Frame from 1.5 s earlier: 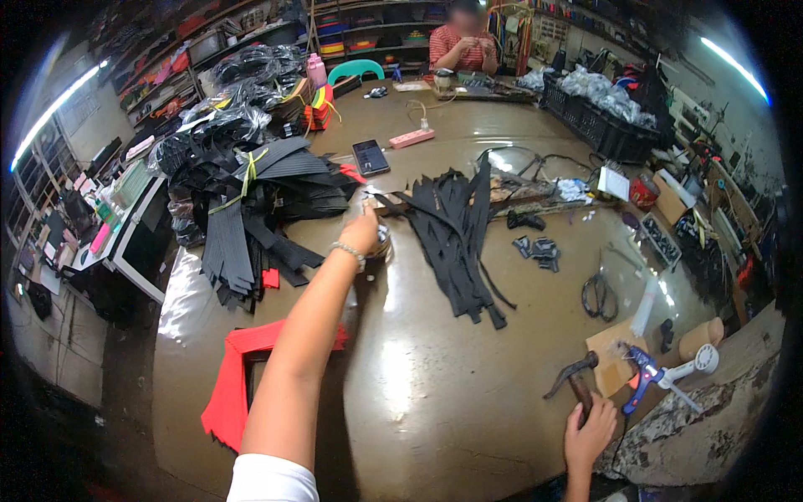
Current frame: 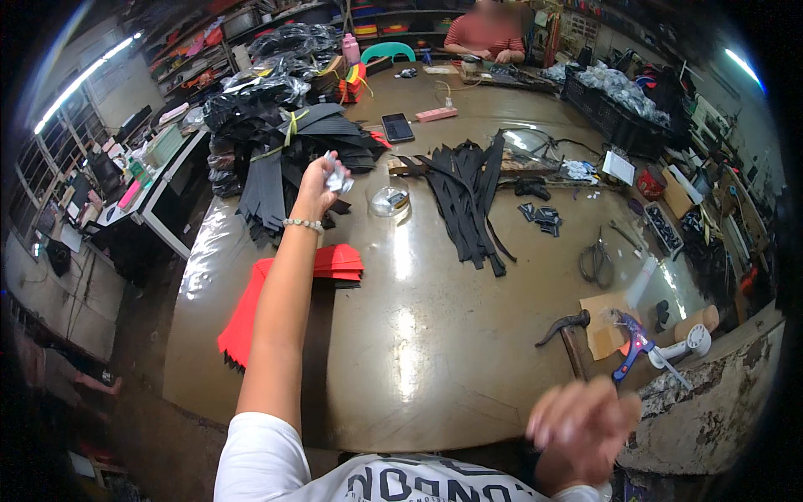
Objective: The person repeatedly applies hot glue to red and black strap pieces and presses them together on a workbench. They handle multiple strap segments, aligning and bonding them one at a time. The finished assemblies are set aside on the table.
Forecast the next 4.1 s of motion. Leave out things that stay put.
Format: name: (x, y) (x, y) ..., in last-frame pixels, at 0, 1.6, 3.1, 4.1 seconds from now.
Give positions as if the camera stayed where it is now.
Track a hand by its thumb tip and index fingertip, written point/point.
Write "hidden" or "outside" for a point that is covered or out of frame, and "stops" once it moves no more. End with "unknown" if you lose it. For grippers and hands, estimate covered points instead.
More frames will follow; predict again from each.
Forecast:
bunch of white labels: (336, 177) hidden (417, 366) (378, 409)
left hand: (331, 161)/(333, 156) (388, 183)/(388, 178) (412, 379)/(411, 359) (389, 406)/(393, 402)
right hand: (602, 462)/(596, 418) (482, 391)/(473, 394) (418, 388)/(416, 384) (498, 253)/(503, 253)

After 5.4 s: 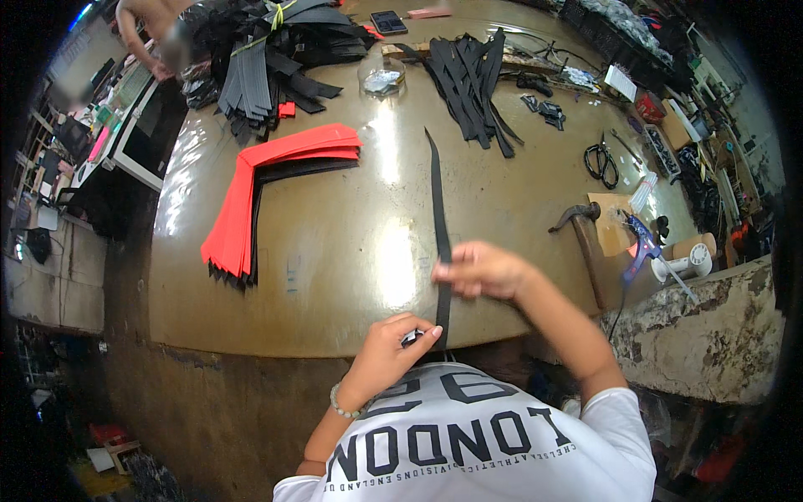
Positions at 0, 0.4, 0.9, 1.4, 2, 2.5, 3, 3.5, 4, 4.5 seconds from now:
bunch of white labels: (413, 336) (419, 346) (402, 361) (406, 359) (418, 360) (418, 362) (417, 361) (237, 179) (255, 172) (392, 257)
narrow black strap: (442, 238) (424, 231) stops
red V-shaped strap: hidden hidden hidden hidden hidden hidden hidden (243, 158) (309, 138) (427, 247)
blue hot glue gun: (644, 240) (644, 240) (644, 240) (643, 241) (487, 252) (477, 239) (516, 212) (640, 245) stops
left hand: (435, 335)/(427, 334) (436, 340)/(430, 332) (428, 356)/(426, 345) (430, 353)/(429, 340) (437, 353)/(436, 341) (438, 355)/(436, 342) (437, 357)/(437, 338) (250, 173)/(232, 174) (301, 163)/(278, 145) (415, 251)/(403, 249)
right hand: (440, 265)/(433, 272) (416, 167)/(430, 167) (423, 248)/(425, 215) (640, 242)/(645, 249) (488, 267)/(501, 233) (476, 259)/(487, 228) (537, 230)/(541, 212) (631, 269)/(628, 291) (573, 192)/(578, 163) (439, 249)/(443, 239)

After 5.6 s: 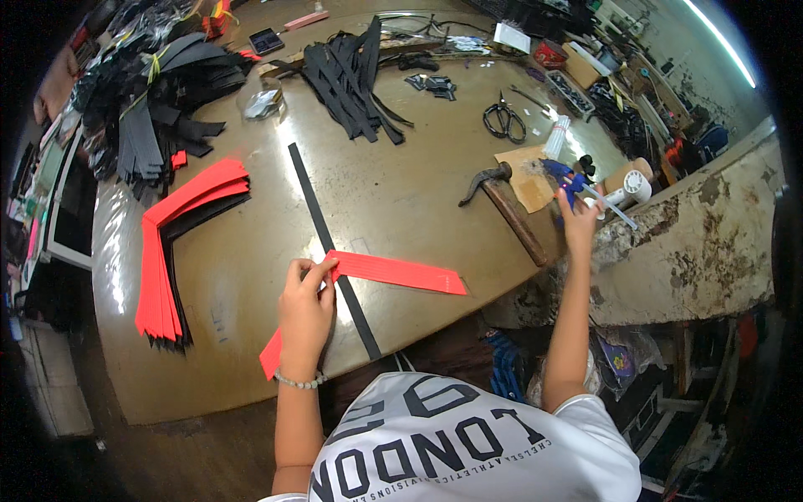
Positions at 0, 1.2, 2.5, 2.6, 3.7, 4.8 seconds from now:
bunch of white labels: (321, 281) (321, 279) (311, 290) (312, 290) (328, 303) hidden
narrow black strap: (324, 236) (324, 236) (324, 236) (324, 236) (324, 236) (343, 261)
red V-shaped strap: (336, 264) (339, 262) (335, 267) (336, 268) (354, 284) (352, 282)
blue hot glue gun: (567, 179) (364, 241) (558, 191) stops
left hand: (329, 279)/(331, 264) (331, 271)/(325, 263) (321, 281)/(318, 272) (322, 281)/(319, 271) (340, 293)/(336, 287) (371, 379)/(369, 360)
right hand: (563, 188)/(579, 191) (377, 256)/(390, 226) (454, 97)/(458, 96) (457, 98)/(460, 98) (374, 290)/(383, 290) (365, 286)/(377, 282)

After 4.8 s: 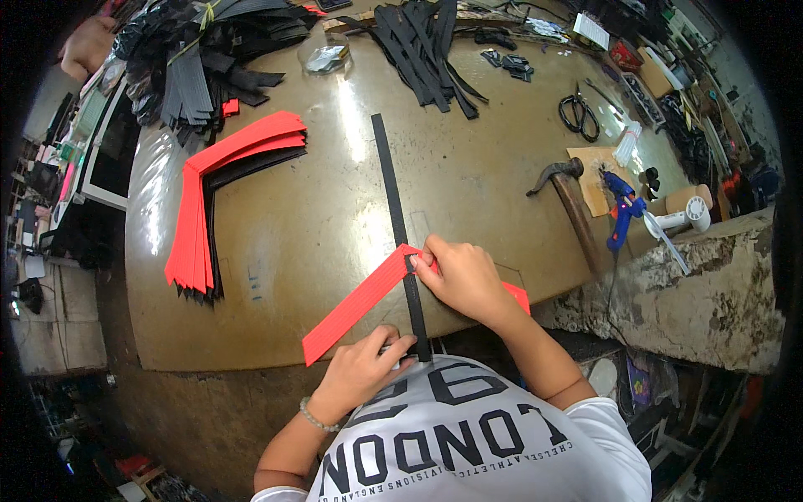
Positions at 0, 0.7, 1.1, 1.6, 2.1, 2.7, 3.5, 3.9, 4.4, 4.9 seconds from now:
bunch of white labels: hidden (378, 274) (380, 267) (386, 268) (391, 272) (370, 286) (389, 277) (306, 295) (348, 280) (385, 267)
narrow black strap: (400, 233) (401, 235) (399, 232) (401, 237) (399, 229) (398, 223) (397, 214) (349, 214) (407, 222) (410, 254)
red V-shaped strap: (404, 256) (401, 255) (398, 261) (400, 259) (411, 254) (403, 260) (405, 250) (314, 235) (403, 269) (409, 254)
wooden-handled hammer: (571, 207) (571, 207) (571, 207) (571, 207) (571, 207) (557, 201) (536, 186) stops
small black label: (412, 264) (415, 261) (416, 260) (416, 260) (416, 260) (417, 259) (415, 247) hidden hidden hidden
left hand: (405, 360)/(408, 340) (403, 273)/(391, 265) (408, 268)/(389, 253) (409, 268)/(393, 247) (407, 267)/(401, 242) (380, 279)/(374, 260) (392, 275)/(385, 268) (318, 266)/(330, 258) (377, 274)/(369, 264) (394, 258)/(390, 252)
right hand: (417, 262)/(430, 260) (416, 263)/(430, 256) (403, 246)/(406, 231) (398, 226)/(414, 219) (443, 278)/(424, 263) (540, 221)/(539, 224) (528, 210)/(528, 183) (638, 382)/(620, 371) (406, 272)/(406, 284) (417, 268)/(402, 241)

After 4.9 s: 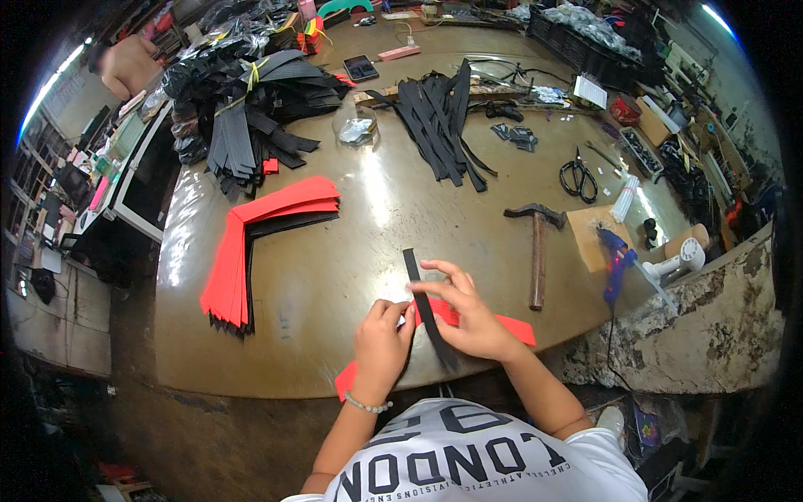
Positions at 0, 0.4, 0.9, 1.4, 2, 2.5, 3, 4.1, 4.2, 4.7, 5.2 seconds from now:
bunch of white labels: (401, 320) (405, 317) (400, 328) (395, 339) (404, 336) (389, 330) (390, 330) (390, 331) (379, 328) (354, 352) (390, 345)
narrow black strap: (424, 309) (424, 314) (427, 332) (428, 329) stops
blue hot glue gun: (619, 254) (619, 254) (619, 254) (604, 231) (466, 286) (587, 236) (622, 247) stops
small white label: hidden hidden hidden hidden hidden hidden hidden (413, 347) (414, 353) (457, 288) (431, 329)
left hand: (410, 313)/(406, 307) (412, 314)/(413, 296) (410, 324)/(419, 302) (405, 328)/(406, 314) (414, 326)/(414, 314) (401, 320)/(396, 303) (376, 301)/(400, 285) (402, 310)/(391, 318) (387, 301)/(380, 307) (362, 323)/(366, 306) (420, 335)/(420, 325)
right hand: (429, 320)/(417, 298) (432, 318)/(427, 306) (469, 403)/(455, 394) (590, 243)/(602, 235) (460, 301)/(477, 272) (578, 253)/(584, 253) (415, 344)/(416, 328) (417, 358)/(412, 346) (417, 360)/(410, 348) (464, 320)/(464, 310) (442, 335)/(436, 325)

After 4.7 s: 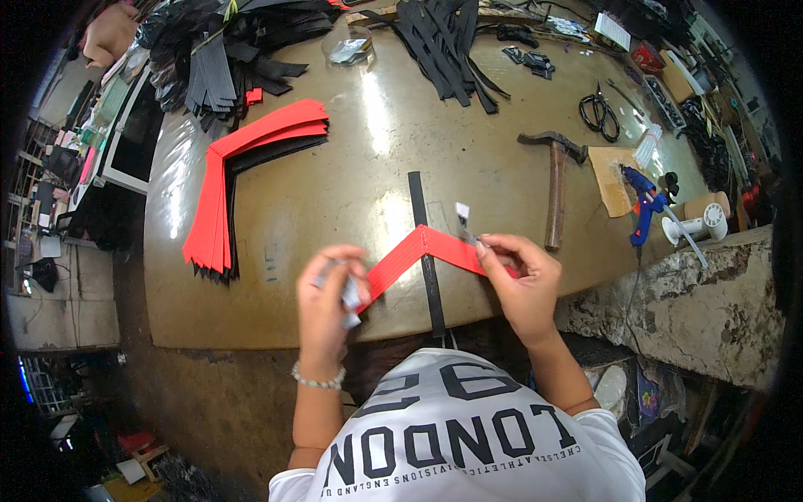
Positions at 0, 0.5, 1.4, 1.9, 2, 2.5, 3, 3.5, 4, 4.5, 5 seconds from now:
bunch of white labels: (344, 295) (385, 286) (388, 291) (393, 262) (392, 262) (400, 263) (403, 268) (398, 268) (393, 269) (419, 252) (269, 257)
narrow black strap: (428, 265) (428, 265) (428, 265) (428, 265) (428, 265) (424, 268) (429, 226) (416, 200) (421, 206) (447, 193) (232, 206)
red V-shaped strap: (424, 240) (424, 240) (424, 240) (422, 235) (422, 235) (425, 238) (424, 242) (429, 239) (424, 242) (443, 240) (249, 228)
wooden-handled hammer: (557, 182) (557, 182) (557, 182) (557, 182) (557, 182) (557, 182) (557, 182) (558, 165) (477, 229) (538, 199) (555, 187)
small white label: (464, 220) (433, 267) (431, 274) (419, 247) (419, 247) (422, 242) (415, 253) (415, 250) (416, 247) (438, 244) (245, 240)
left hand: (352, 261)/(358, 240) (420, 274)/(420, 262) (420, 278)/(418, 271) (412, 251)/(402, 248) (412, 250)/(402, 246) (415, 252)/(408, 246) (420, 254)/(410, 246) (428, 252)/(422, 227) (399, 261)/(393, 250) (417, 254)/(412, 242) (265, 247)/(258, 238)
right hand: (471, 259)/(472, 246) (445, 276)/(438, 263) (438, 275)/(433, 271) (427, 245)/(437, 246) (425, 244)/(437, 246) (442, 288)/(440, 255) (432, 227)/(428, 216) (539, 170)/(559, 146) (480, 254)/(488, 247) (541, 212)/(539, 218) (560, 196)/(568, 195)

